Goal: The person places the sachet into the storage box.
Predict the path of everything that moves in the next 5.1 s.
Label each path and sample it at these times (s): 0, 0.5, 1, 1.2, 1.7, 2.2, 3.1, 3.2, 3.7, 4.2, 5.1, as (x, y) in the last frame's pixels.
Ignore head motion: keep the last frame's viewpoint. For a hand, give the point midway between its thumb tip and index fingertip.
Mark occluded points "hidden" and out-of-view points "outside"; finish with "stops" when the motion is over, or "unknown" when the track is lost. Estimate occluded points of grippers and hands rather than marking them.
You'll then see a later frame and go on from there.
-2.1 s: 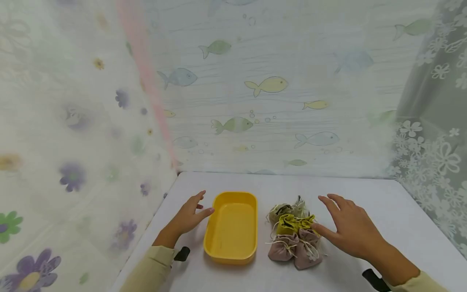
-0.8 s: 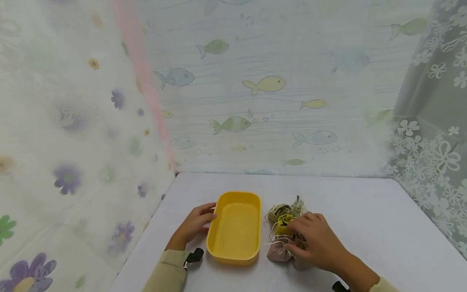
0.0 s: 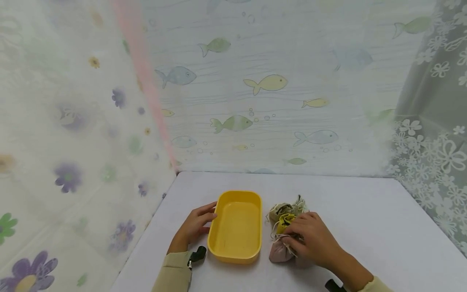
pink drawstring sachet: (281, 251) (277, 243) (273, 229) (270, 225) (262, 214) (249, 206) (236, 203) stops
right hand: (280, 238) (276, 229) (273, 216) (270, 213) (260, 202) (246, 195) (233, 193) (234, 193) (234, 192) (234, 192) (246, 195)

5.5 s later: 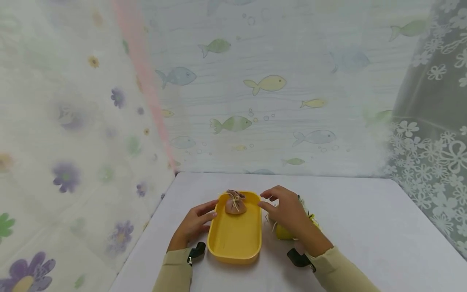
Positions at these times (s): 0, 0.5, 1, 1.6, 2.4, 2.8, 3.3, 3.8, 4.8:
pink drawstring sachet: (300, 253) (300, 253) (300, 253) (300, 253) (306, 254) (306, 253) (304, 251) (298, 246) (289, 235)
right hand: (257, 201) (275, 208) (289, 220) (301, 231) (302, 234) (301, 234) (299, 234) (296, 232) (286, 223)

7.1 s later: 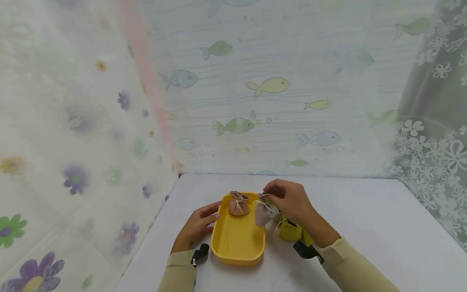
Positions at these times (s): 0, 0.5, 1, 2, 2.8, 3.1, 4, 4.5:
pink drawstring sachet: (265, 211) (256, 207) (252, 206) (254, 211) stops
right hand: (262, 194) (255, 190) (251, 189) (252, 194) (254, 195) (257, 196) (273, 200) (283, 210)

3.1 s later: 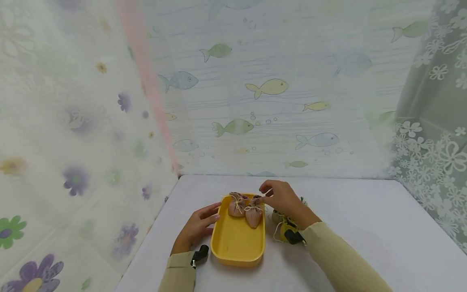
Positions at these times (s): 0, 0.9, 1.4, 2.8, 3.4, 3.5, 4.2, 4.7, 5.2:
yellow drawstring sachet: (287, 231) (287, 231) (287, 231) (290, 228) (290, 229) (290, 229) (287, 227) (286, 225) (282, 221)
right hand: (257, 197) (273, 201) (283, 211) (286, 220) (287, 220) (287, 220) (287, 219) (286, 216) (281, 211)

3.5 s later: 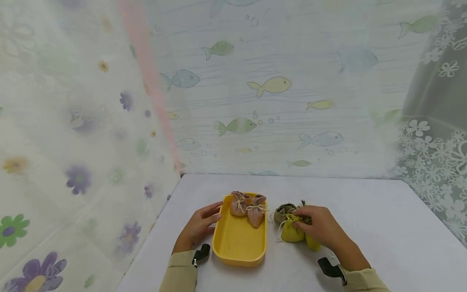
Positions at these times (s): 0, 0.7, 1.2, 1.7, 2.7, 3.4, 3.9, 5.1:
yellow drawstring sachet: (293, 230) (290, 228) (288, 225) (284, 221) (270, 217) (257, 215) (250, 215) (239, 219)
right hand: (290, 220) (290, 219) (288, 216) (283, 212) (269, 206) (255, 204) (246, 204) (233, 208)

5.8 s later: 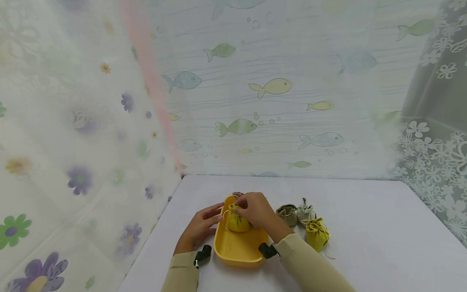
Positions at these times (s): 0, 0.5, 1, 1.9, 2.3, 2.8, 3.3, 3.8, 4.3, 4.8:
right hand: (231, 208) (234, 209) (242, 208) (265, 209) (278, 210) (297, 213) (308, 221) (307, 226) (308, 223) (309, 219)

